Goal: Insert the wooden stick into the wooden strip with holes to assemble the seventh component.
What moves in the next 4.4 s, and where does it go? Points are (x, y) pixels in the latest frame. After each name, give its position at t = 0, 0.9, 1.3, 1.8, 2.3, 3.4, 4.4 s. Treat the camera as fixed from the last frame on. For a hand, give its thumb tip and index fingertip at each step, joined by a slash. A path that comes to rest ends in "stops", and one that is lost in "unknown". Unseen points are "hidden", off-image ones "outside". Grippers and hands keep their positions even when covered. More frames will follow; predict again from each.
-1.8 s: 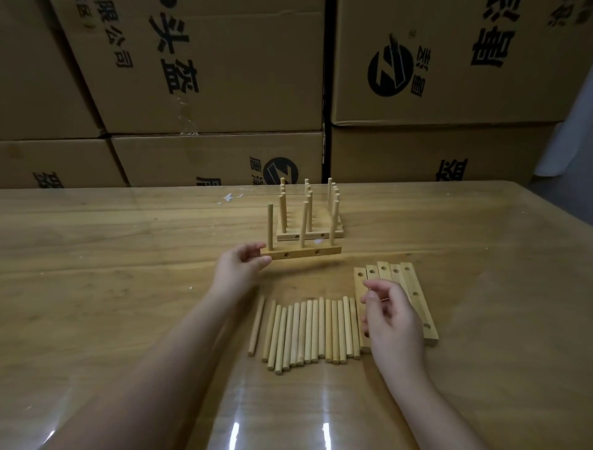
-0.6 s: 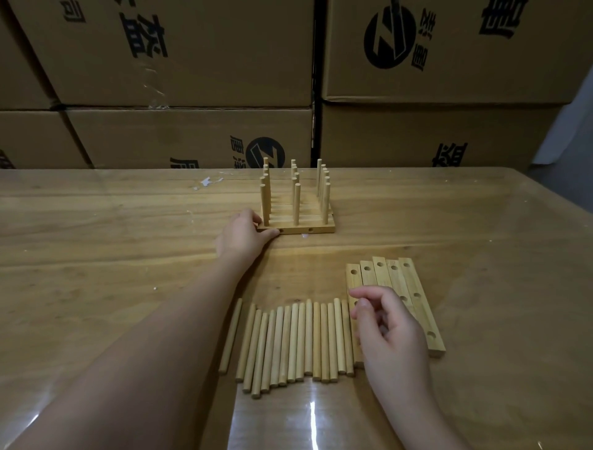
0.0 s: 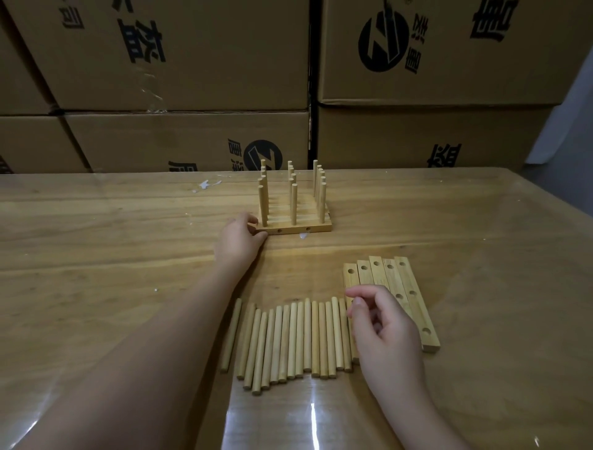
wooden strip with holes: (417, 302) (417, 302) (399, 296) (412, 293) (248, 336) (235, 332) (237, 335)
round wooden stick: (345, 334) (345, 334) (345, 334) (345, 334) (345, 334) (345, 334) (329, 324)
left hand: (265, 230)/(255, 219) (234, 284)/(253, 280) (245, 284)/(264, 295) (255, 287)/(273, 297) (286, 300)/(291, 289) (259, 282)/(272, 280) (265, 284)/(275, 277)
right hand: (352, 303)/(340, 298) (383, 306)/(407, 277) (391, 302)/(399, 279) (419, 284)/(424, 266) (309, 319)/(297, 303) (324, 327)/(318, 307) (316, 331)/(337, 359)

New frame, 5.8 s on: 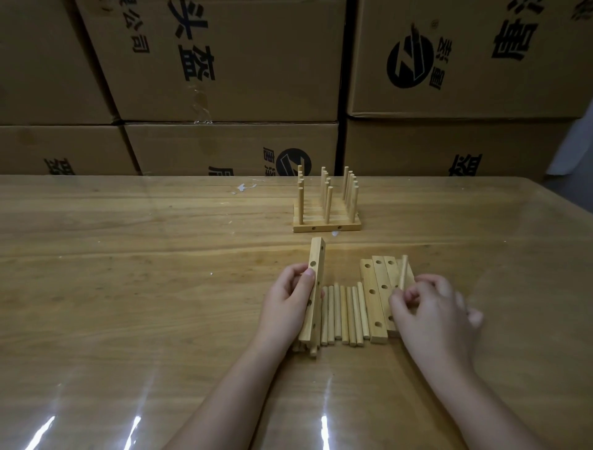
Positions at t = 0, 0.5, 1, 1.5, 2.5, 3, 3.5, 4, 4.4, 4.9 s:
wooden strip with holes: (312, 289) (316, 289) (316, 293) (317, 292) (317, 294) (318, 294) (323, 294) (326, 298) (318, 293) (320, 296)
round wooden stick: (402, 278) (365, 281) (369, 271) (373, 271) (362, 275) (369, 270) (377, 268) (385, 273) (373, 254) (374, 261)
left hand: (312, 269)/(319, 265) (312, 271)/(327, 262) (314, 274)/(329, 266) (315, 272)/(328, 265) (316, 273)/(329, 267) (317, 274)/(330, 267) (326, 279)/(334, 264) (330, 284)/(339, 268) (320, 275)/(331, 267) (323, 278)/(333, 268)
right hand: (397, 291)/(402, 306) (368, 294)/(365, 287) (377, 290)/(370, 283) (375, 290)/(379, 277) (372, 290)/(363, 272) (379, 286)/(370, 267) (386, 283)/(380, 264) (385, 283)/(381, 268) (402, 276)/(400, 259) (409, 274)/(403, 264)

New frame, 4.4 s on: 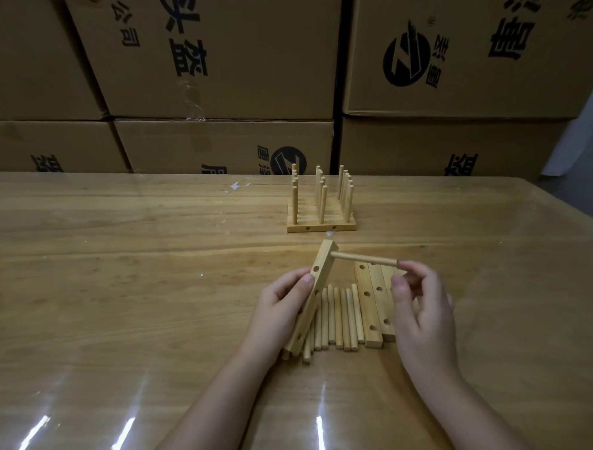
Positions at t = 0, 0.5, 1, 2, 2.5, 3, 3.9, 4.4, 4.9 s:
wooden strip with holes: (311, 296) (313, 299) (314, 298) (314, 300) (314, 300) (314, 301) (315, 303) (297, 287) (292, 285)
round wooden stick: (366, 259) (369, 267) (370, 265) (370, 269) (370, 268) (371, 270) (371, 271) (330, 230) (320, 225)
left hand: (313, 277)/(325, 269) (316, 280)/(327, 270) (315, 279)/(326, 269) (317, 282)/(326, 270) (317, 282)/(327, 269) (319, 282)/(328, 269) (321, 282)/(329, 271) (292, 269)/(310, 264) (288, 266)/(305, 262)
right hand: (397, 279)/(396, 261) (404, 277)/(398, 266) (408, 276)/(398, 268) (401, 273)/(396, 279) (404, 276)/(395, 282) (408, 277)/(396, 283) (411, 277)/(396, 286) (353, 311)/(347, 281) (320, 352)/(317, 294)

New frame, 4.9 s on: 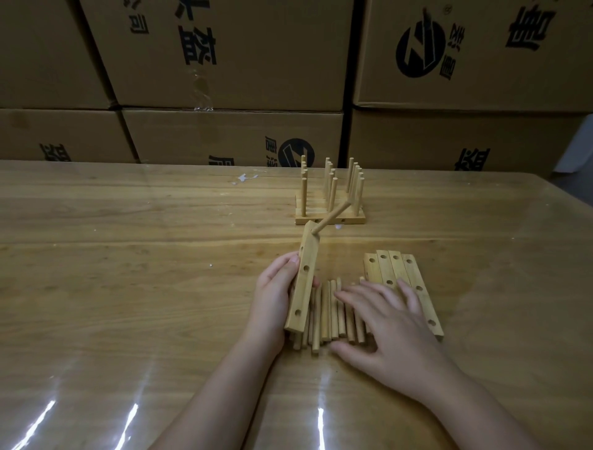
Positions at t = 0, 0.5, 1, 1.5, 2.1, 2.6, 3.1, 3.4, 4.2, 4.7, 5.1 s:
wooden strip with holes: (303, 276) (304, 278) (306, 279) (311, 283) (311, 282) (311, 282) (321, 280) (323, 282) (330, 288) stops
round wooden stick: (332, 216) (336, 219) (332, 216) (343, 224) (344, 225) (344, 224) (349, 221) (350, 221) (371, 237) (375, 241) (373, 242)
round wooden stick: hidden (348, 288) (374, 267) (354, 273) (394, 282) (356, 289) (359, 283) (362, 281) (378, 280) (380, 284) (374, 287)
left hand: (299, 257)/(315, 254) (301, 258)/(318, 255) (300, 258)/(318, 255) (307, 262)/(325, 261) (307, 262)/(325, 259) (310, 264)/(325, 259) (317, 269)/(323, 259) (319, 272)/(323, 263) (329, 280)/(326, 268) stops
right hand: (331, 344)/(328, 286) (335, 324)/(329, 308) (413, 267)/(399, 259) (371, 288)/(375, 276) (396, 277)/(390, 257) (364, 293)/(352, 272) (372, 287)/(358, 272) (373, 285)/(361, 271) (393, 290)/(374, 270) (384, 281)/(374, 276) (378, 285)/(367, 280)

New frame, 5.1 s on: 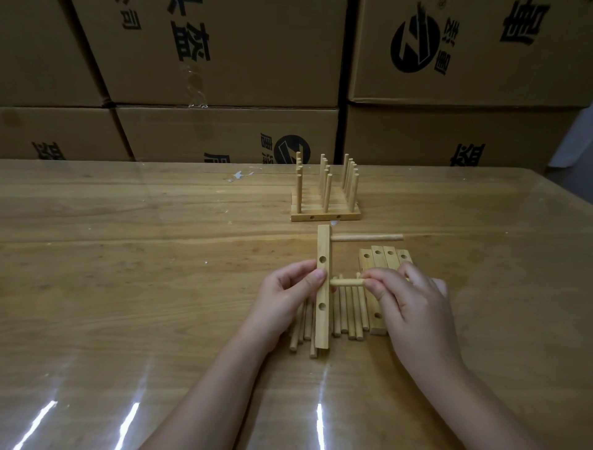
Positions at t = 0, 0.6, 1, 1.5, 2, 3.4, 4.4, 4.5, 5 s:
wooden strip with holes: (323, 286) (314, 278) (312, 278) (307, 281) (305, 285) (303, 283) (280, 270) stops
round wooden stick: (367, 238) (359, 230) (360, 235) (360, 242) (355, 241) (351, 242) (302, 211) (302, 211) (310, 213)
round wooden stick: (368, 282) (359, 271) (356, 275) (351, 281) (347, 284) (345, 283) (311, 244) (311, 244) (317, 248)
round wooden stick: (313, 327) (313, 327) (313, 327) (313, 327) (313, 327) (313, 327) (302, 306) (304, 304) (309, 309)
left hand: (322, 278)/(324, 266) (314, 265)/(326, 260) (314, 264)/(327, 260) (312, 259)/(326, 268) (312, 255)/(329, 274) (310, 254)/(324, 259) (268, 241)/(290, 254) (268, 240)/(290, 255) (273, 240)/(295, 255)
right hand: (371, 279)/(361, 275) (388, 272)/(378, 272) (385, 273)/(382, 292) (377, 279)/(380, 301) (374, 282)/(368, 302) (372, 274)/(368, 310) (302, 358)/(291, 344) (303, 354)/(295, 343) (316, 335)/(309, 312)

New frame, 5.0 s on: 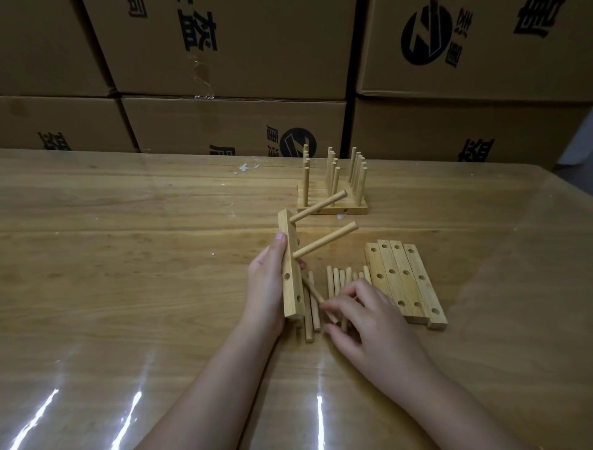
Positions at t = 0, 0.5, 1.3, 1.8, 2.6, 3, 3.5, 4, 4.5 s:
round wooden stick: (319, 206) (320, 207) (316, 204) (315, 204) (316, 203) (319, 207) (312, 207) (320, 213) (325, 217)
round wooden stick: (325, 240) (326, 242) (323, 237) (322, 236) (324, 237) (326, 242) (322, 241) (326, 249) (331, 254)
round wooden stick: (321, 300) (351, 280) (358, 274) (338, 294) (355, 294) (344, 300) (339, 302) stops
left hand: (282, 232)/(303, 247) (283, 234)/(305, 244) (283, 233)/(307, 258) (283, 233)/(307, 257) (283, 234)/(305, 259) (282, 234)/(305, 251) (276, 234)/(296, 255) (280, 234)/(300, 251) (283, 236)/(303, 251)
right hand: (324, 327)/(317, 305) (342, 303)/(334, 279) (361, 280)/(349, 286) (341, 296)/(331, 282) (350, 296)/(335, 289) (341, 308)/(332, 299) (334, 312)/(327, 301) (332, 310)/(322, 298) (330, 311)/(321, 300)

